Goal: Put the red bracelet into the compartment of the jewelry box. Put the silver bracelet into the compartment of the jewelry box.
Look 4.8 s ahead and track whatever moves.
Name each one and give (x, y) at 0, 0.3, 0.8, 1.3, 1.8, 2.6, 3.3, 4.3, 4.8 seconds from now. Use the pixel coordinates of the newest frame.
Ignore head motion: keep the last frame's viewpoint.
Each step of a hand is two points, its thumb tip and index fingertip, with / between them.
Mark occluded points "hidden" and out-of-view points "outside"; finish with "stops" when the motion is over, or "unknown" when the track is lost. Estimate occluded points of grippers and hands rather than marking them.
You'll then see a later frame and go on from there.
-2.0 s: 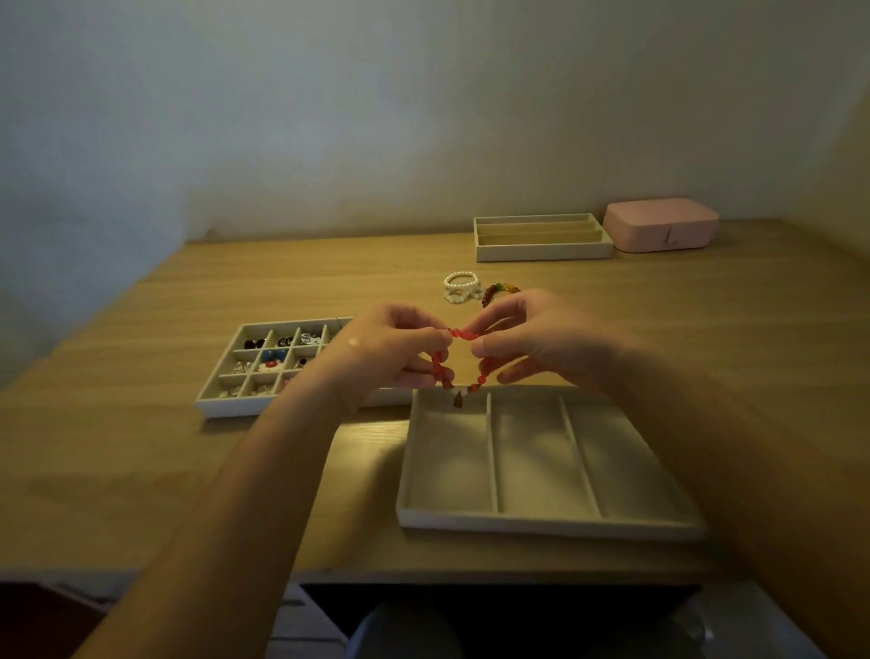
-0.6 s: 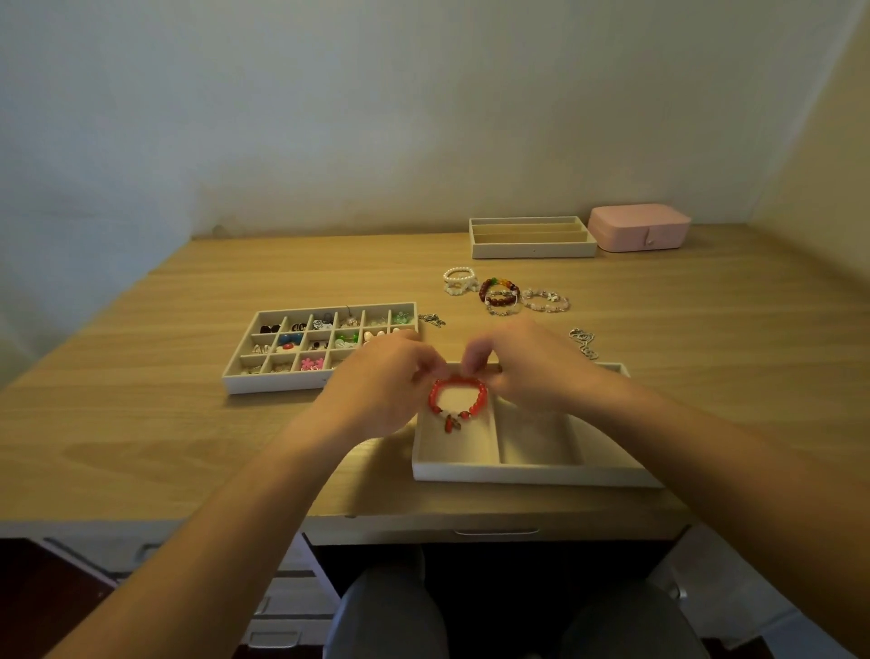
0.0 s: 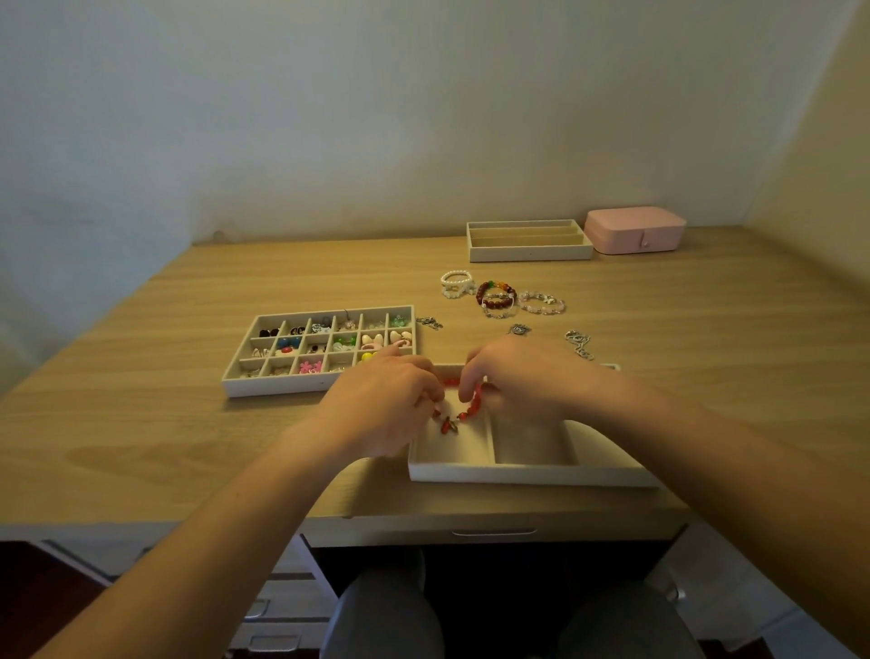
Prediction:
silver charm bracelet: (499, 306) (499, 306) (498, 305) (497, 304) (479, 279) (481, 278) (467, 296) (460, 329) (451, 397)
left hand: (434, 388)/(450, 397) (436, 392)/(451, 404) (437, 324)/(454, 334) (460, 282)/(476, 285) (448, 283)/(457, 273) (462, 277)/(470, 275) (447, 315)/(463, 298) (454, 312)/(436, 292) (431, 378)/(425, 353)
right hand: (475, 386)/(455, 397) (473, 391)/(460, 404) (497, 308)/(477, 310) (509, 292)/(523, 301) (485, 270)/(486, 271) (492, 266)/(490, 266) (459, 263)/(451, 268) (476, 336)/(474, 331) (467, 392)/(474, 400)

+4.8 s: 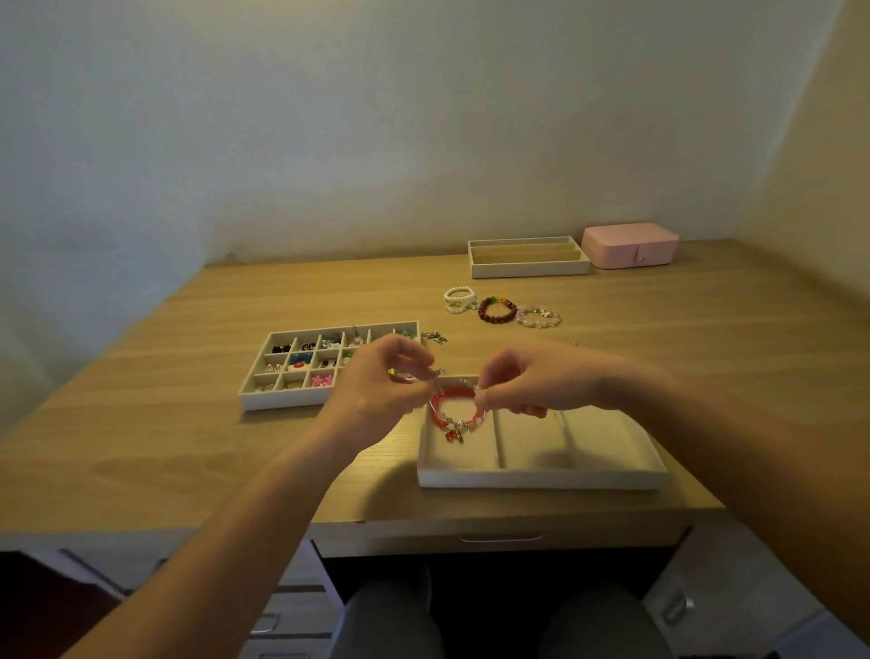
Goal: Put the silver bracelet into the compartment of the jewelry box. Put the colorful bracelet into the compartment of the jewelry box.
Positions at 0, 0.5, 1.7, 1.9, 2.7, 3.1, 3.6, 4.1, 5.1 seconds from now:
silver charm bracelet: (457, 406) (460, 442) (459, 450) stops
dark bracelet with colorful beads: (498, 310) (498, 310) (498, 310) (498, 310) (492, 302) (494, 281) (516, 307) (521, 313) (522, 401)
left hand: (437, 389)/(431, 365) (437, 431)/(452, 410) (442, 422)/(452, 423) (439, 420)/(441, 418) (488, 305)/(491, 309) (503, 295)/(487, 272) (494, 300)/(498, 295) (503, 299)/(504, 295) (505, 388)/(500, 377)
right hand: (471, 401)/(478, 409) (467, 437)/(482, 449) (473, 419)/(461, 434) (496, 379)/(484, 389) (496, 323)/(494, 322) (505, 259)/(499, 260) (519, 281)/(511, 284) (528, 301)/(521, 291) (522, 380)/(519, 369)

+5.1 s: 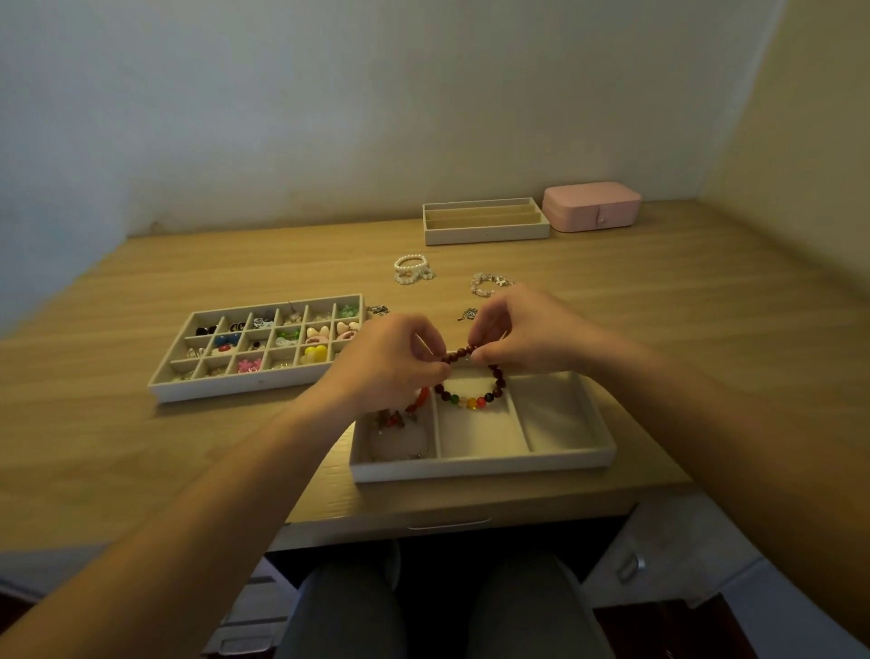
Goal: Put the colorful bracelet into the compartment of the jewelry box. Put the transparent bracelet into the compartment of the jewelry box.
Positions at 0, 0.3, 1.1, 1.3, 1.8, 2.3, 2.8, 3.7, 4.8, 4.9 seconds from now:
transparent pinkish bead bracelet: (489, 285) (489, 285) (489, 285) (489, 285) (485, 284) (458, 255) (473, 282) (467, 326) (478, 353) (481, 354)
left hand: (449, 367)/(444, 355) (452, 369)/(448, 355) (451, 388)/(463, 388) (449, 369)/(462, 378) (438, 273)/(448, 280) (459, 271)/(456, 244) (460, 269)/(466, 269) (457, 302)/(473, 299) (474, 357)/(475, 332) (470, 366)/(470, 349)
right hand: (469, 357)/(465, 345) (466, 362)/(465, 346) (494, 383)/(479, 399) (491, 375)/(477, 388) (491, 297)/(481, 286) (469, 234)/(460, 240) (471, 253)/(466, 250) (478, 303)/(468, 292) (479, 326)/(469, 317) (482, 333)/(474, 321)

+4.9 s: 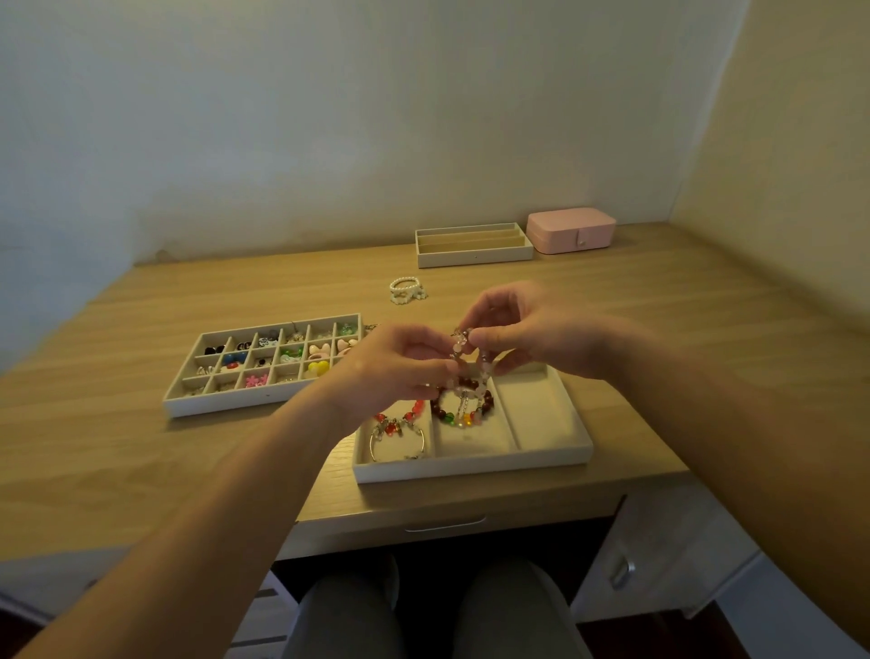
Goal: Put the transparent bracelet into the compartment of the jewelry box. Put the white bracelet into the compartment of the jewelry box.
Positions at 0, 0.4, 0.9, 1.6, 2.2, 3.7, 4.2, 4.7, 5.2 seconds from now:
transparent pinkish bead bracelet: (469, 363) (469, 412) (465, 425) (464, 438) (472, 442) (466, 437) stops
white pearl bracelet: (405, 284) (405, 284) (405, 284) (405, 284) (405, 284) (405, 284) (405, 284) (414, 281) (425, 268)
left hand: (459, 373)/(460, 358) (450, 397)/(451, 384) (450, 403)/(454, 393) (448, 412)/(467, 415) (440, 432)/(462, 451) (445, 373)/(439, 379) (400, 297)/(403, 289) (415, 281)/(410, 278) (423, 242)/(425, 239)
right hand: (470, 344)/(462, 333) (486, 402)/(474, 385) (475, 408)/(469, 395) (476, 414)/(468, 412) (486, 432)/(477, 445) (464, 372)/(467, 373) (453, 294)/(443, 293) (443, 277)/(435, 277) (447, 263)/(437, 239)

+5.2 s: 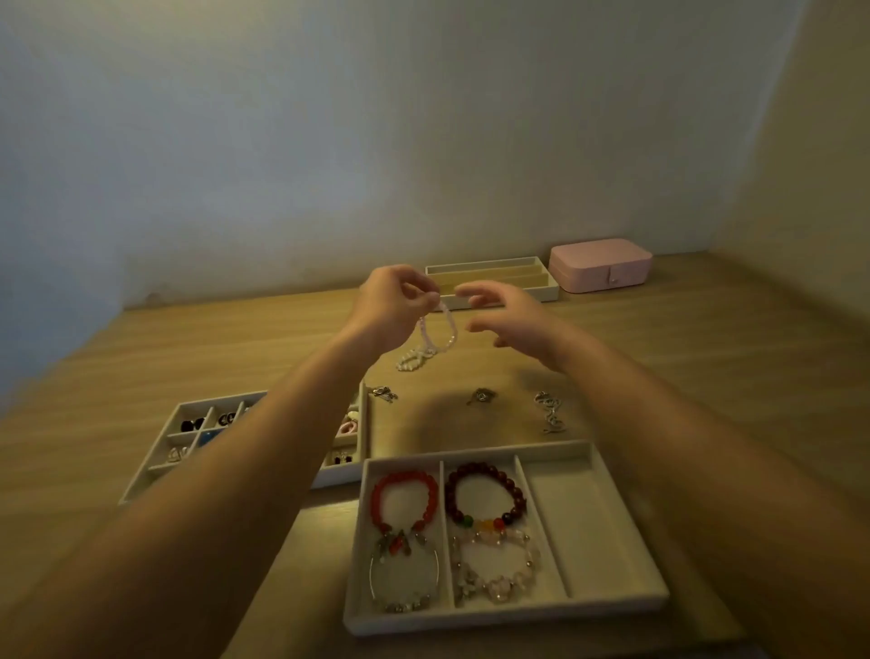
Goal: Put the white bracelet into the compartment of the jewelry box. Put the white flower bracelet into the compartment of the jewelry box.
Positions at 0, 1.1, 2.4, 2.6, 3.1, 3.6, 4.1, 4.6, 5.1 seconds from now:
white pearl bracelet: (438, 326) (572, 488) (567, 493) (570, 495) (565, 489) stops
white flower bracelet: (415, 360) (415, 360) (415, 360) (415, 360) (415, 360) (429, 353) (477, 346) (533, 348) (549, 367)
left hand: (436, 296)/(438, 292) (549, 472)/(546, 454) (539, 480)/(562, 489) (534, 475)/(554, 486) (423, 372)/(427, 353) (429, 346)/(421, 333) (484, 319)/(487, 295) (517, 338)/(528, 317) (521, 381)/(543, 364)
right hand: (464, 321)/(451, 291) (579, 467)/(570, 459) (588, 471)/(559, 481) (583, 461)/(550, 472) (495, 372)/(475, 381) (479, 340)/(460, 342) (483, 325)/(475, 337) (552, 295)/(525, 328) (577, 355)/(540, 346)

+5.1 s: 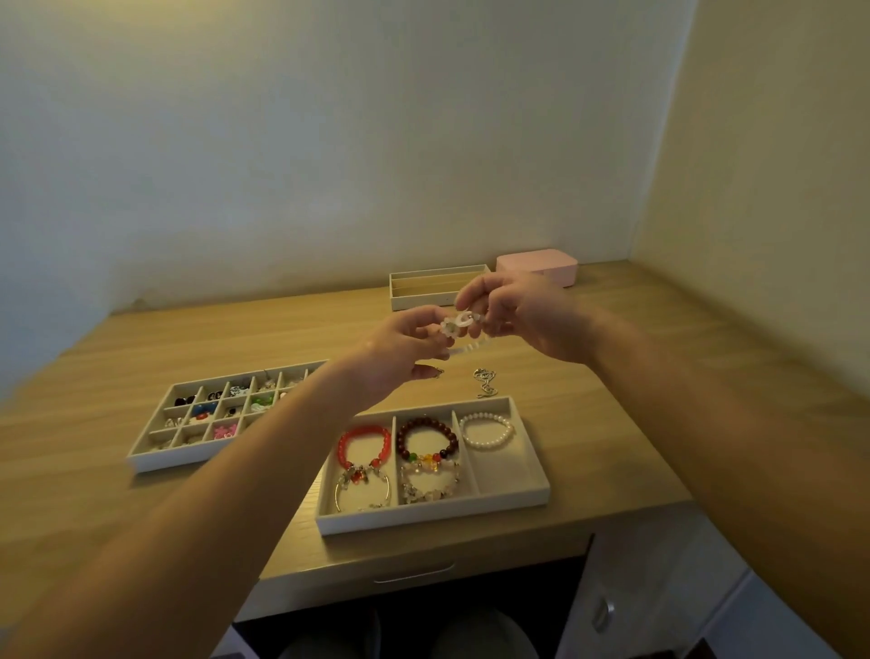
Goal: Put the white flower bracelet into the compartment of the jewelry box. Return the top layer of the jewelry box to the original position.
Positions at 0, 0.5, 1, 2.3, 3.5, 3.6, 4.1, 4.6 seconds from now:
white flower bracelet: (465, 332) (459, 358) (489, 409) (501, 477) hidden hidden hidden (497, 471)
white grid jewelry tray with earrings: (234, 412) (234, 412) (234, 412) (234, 412) (234, 412) (240, 413) (248, 385) (409, 381)
left hand: (448, 344)/(462, 330) (445, 362)/(465, 354) (466, 406)/(486, 408) (451, 454)/(491, 477) (226, 409)/(209, 390) (180, 417)/(144, 402) (170, 383)/(163, 388) (317, 376)/(317, 371)
right hand: (486, 323)/(459, 317) (468, 351)/(466, 358) (486, 387)/(478, 391) (522, 440)/(497, 471) (355, 384)/(344, 368) (333, 387)/(330, 386) (307, 369)/(326, 368) (487, 354)/(497, 371)

